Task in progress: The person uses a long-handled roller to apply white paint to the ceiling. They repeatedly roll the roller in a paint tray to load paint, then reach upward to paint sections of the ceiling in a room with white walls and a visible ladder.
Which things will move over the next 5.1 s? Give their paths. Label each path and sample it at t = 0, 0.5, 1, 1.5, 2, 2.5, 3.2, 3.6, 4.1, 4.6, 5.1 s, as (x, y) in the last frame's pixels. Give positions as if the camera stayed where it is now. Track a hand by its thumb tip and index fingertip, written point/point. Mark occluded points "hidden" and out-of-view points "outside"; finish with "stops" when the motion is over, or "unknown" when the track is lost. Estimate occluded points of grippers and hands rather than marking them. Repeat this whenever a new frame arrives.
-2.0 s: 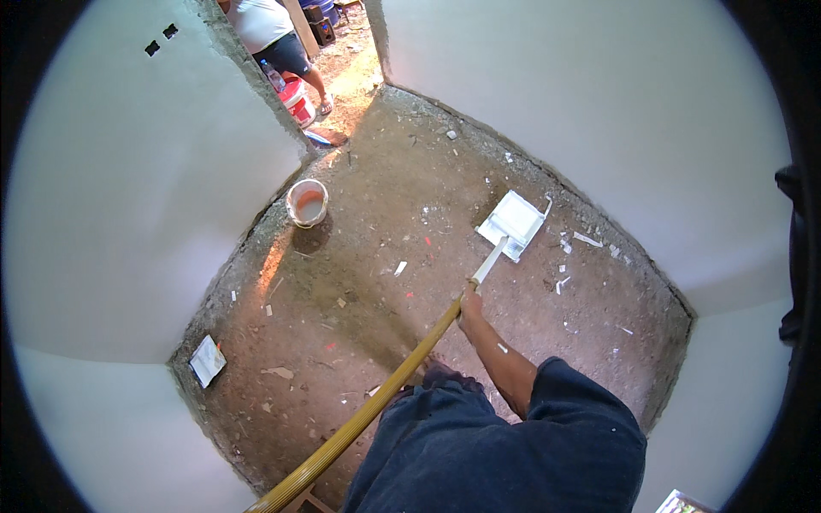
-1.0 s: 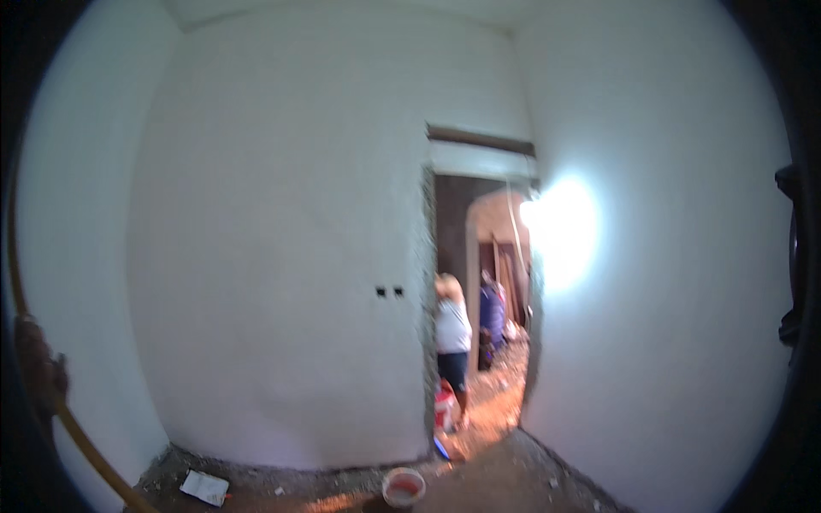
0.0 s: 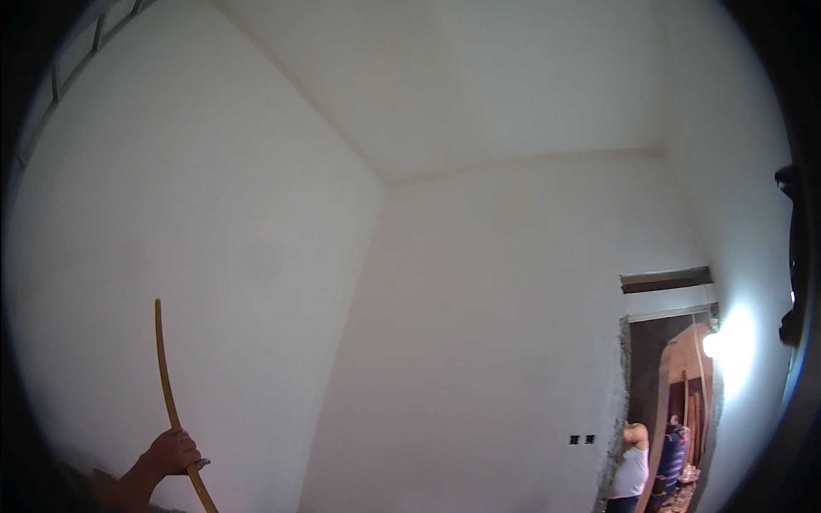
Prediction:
paint roller with long yellow pole: (203, 494) hidden outside (448, 507) (349, 461) (366, 359) (413, 335) (442, 342) (426, 369) stops
right hand: (550, 415)/(546, 408) outside (572, 478)/(566, 482) (513, 368)/(498, 357) (383, 448)/(376, 430) (370, 362)/(363, 359) (412, 333)/(403, 324) (430, 327)/(423, 317) (429, 326)/(429, 315) (430, 319)/(430, 310) (432, 314)/(430, 305)

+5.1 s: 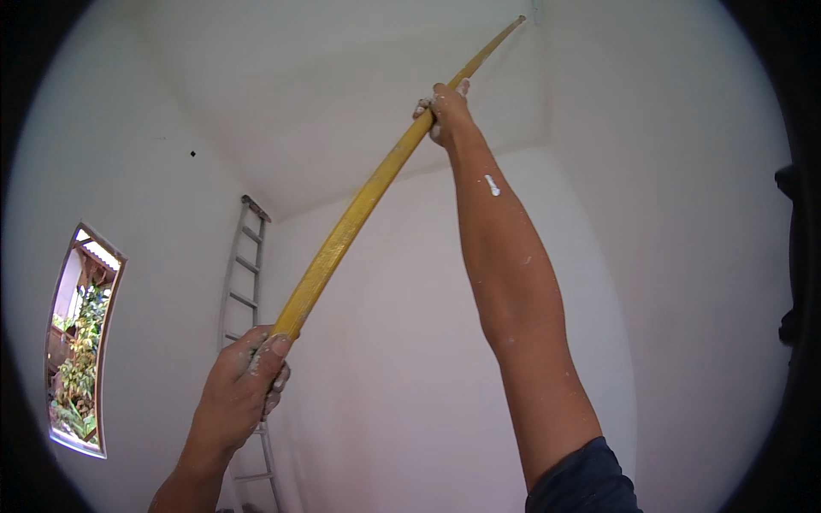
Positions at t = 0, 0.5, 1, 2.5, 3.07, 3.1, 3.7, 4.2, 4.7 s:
paint roller with long yellow pole: (422, 126) (432, 120) (388, 137) (276, 178) (264, 180) (264, 181) (280, 170) (297, 168) (366, 143)
left hand: (285, 326)/(296, 347) (319, 310)/(318, 342) (319, 262)/(320, 295) (230, 319)/(240, 341) (205, 307)/(211, 327) (205, 307)/(211, 327) (201, 291)/(206, 309) (223, 261)/(224, 276) (287, 237)/(279, 235)
right hand: (435, 89)/(468, 89) (429, 93)/(456, 93) (388, 114)/(407, 113) (262, 184)/(277, 176) (257, 182)/(270, 177) (257, 181)/(271, 177) (271, 171)/(285, 168) (308, 147)/(313, 149) (373, 124)/(392, 125)

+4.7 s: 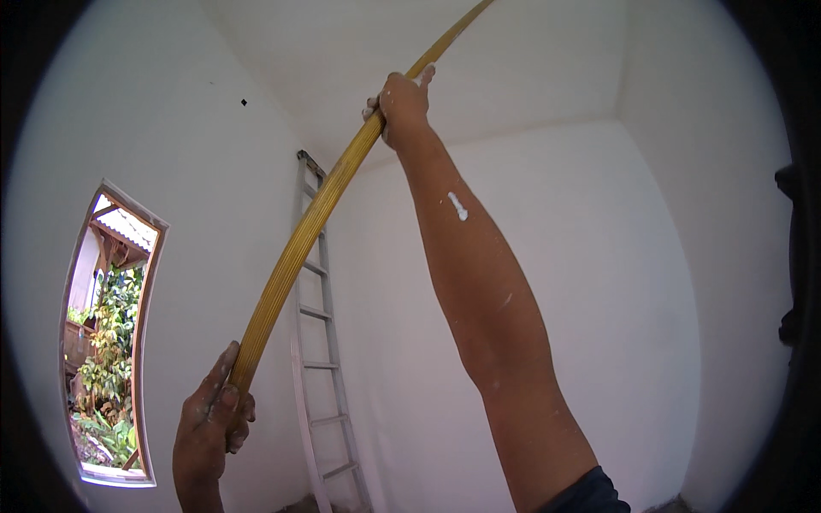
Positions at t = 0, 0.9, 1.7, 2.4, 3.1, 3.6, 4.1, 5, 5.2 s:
paint roller with long yellow pole: (375, 126) (620, 101) (711, 145) (706, 164) (527, 242) (410, 227) (328, 248) (412, 212) (426, 245)
left hand: (231, 383)/(229, 351) (531, 497)/(478, 435) (714, 402)/(682, 376) (695, 393)/(666, 376) (455, 505)/(454, 499) (353, 502)/(361, 499) (286, 502)/(294, 500) (299, 471)/(304, 467) (328, 463)/(332, 458)
right hand: (391, 79)/(430, 78) (575, 61)/(590, 69) (666, 97)/(668, 98) (668, 118)/(669, 113) (509, 183)/(527, 166) (386, 233)/(416, 209) (307, 253)/(340, 225) (389, 207)/(430, 190) (432, 184)/(468, 171)

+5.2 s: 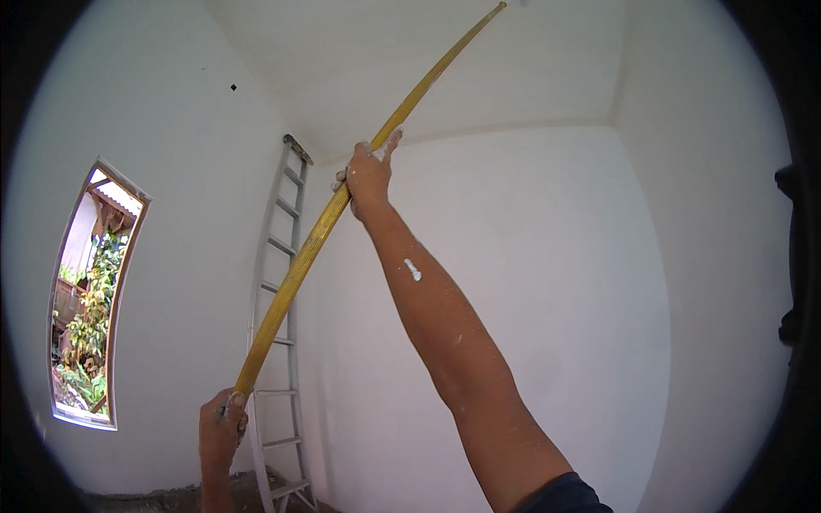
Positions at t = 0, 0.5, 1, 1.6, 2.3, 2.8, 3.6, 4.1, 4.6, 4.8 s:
paint roller with long yellow pole: (344, 195) (509, 167) (610, 168) (571, 188) (354, 180) (278, 208) (253, 207) (324, 176) (451, 189) (523, 198)
left hand: (240, 395)/(248, 396) (395, 384)/(389, 381) (552, 369)/(525, 359) (496, 413)/(472, 404) (273, 447)/(268, 440) (236, 449)/(242, 451) (197, 430)/(199, 426) (224, 405)/(224, 398) (347, 392)/(340, 382) (435, 388)/(424, 381)
right hand: (360, 144)/(403, 137) (501, 121)/(527, 120) (590, 127)/(606, 128) (556, 145)/(572, 139) (335, 185)/(375, 169) (262, 215)/(299, 193) (239, 211)/(275, 191) (309, 178)/(351, 163) (449, 149)/(461, 144) (515, 157)/(533, 152)

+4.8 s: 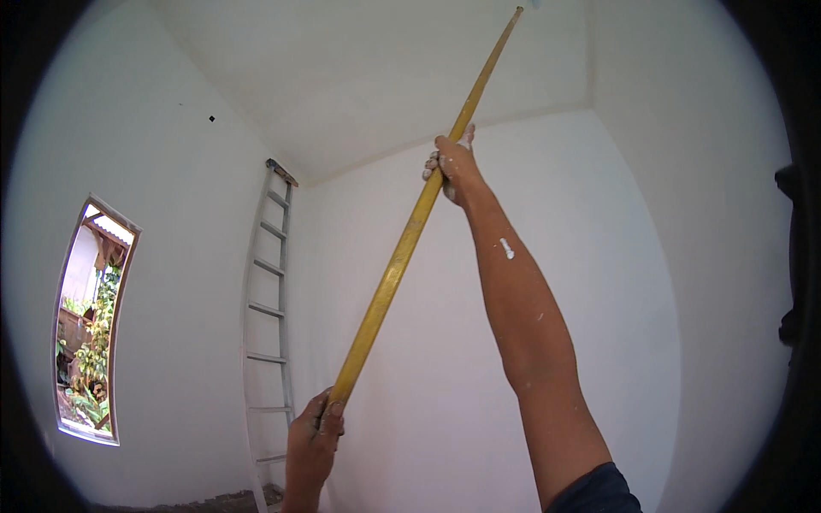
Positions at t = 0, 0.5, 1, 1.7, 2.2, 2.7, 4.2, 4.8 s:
paint roller with long yellow pole: (434, 183) (538, 164) (511, 178) (305, 270) (265, 264) (260, 268) (229, 199) (199, 214)
left hand: (338, 405)/(338, 396) (476, 374)/(454, 361) (434, 399)/(418, 391) (274, 443)/(271, 439) (257, 449)/(264, 450) (243, 437)/(250, 435) (170, 384)/(177, 384) (162, 410)/(171, 411)
right hand: (435, 141)/(465, 134) (528, 126)/(554, 123) (502, 139)/(517, 131) (302, 235)/(334, 210) (257, 270)/(284, 245) (251, 274)/(276, 247) (245, 157)/(291, 138) (190, 225)/(225, 203)

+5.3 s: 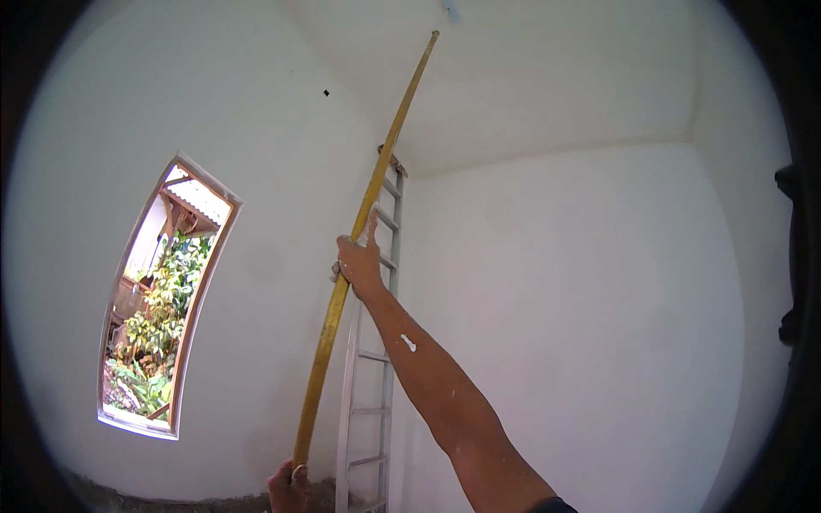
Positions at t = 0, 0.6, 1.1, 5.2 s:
paint roller with long yellow pole: (357, 233) (425, 375) hidden hidden
left hand: (298, 468)/(300, 464) outside outside unknown
right hand: (336, 244)/(369, 221) (426, 391)/(455, 364) (700, 455)/(738, 394) unknown

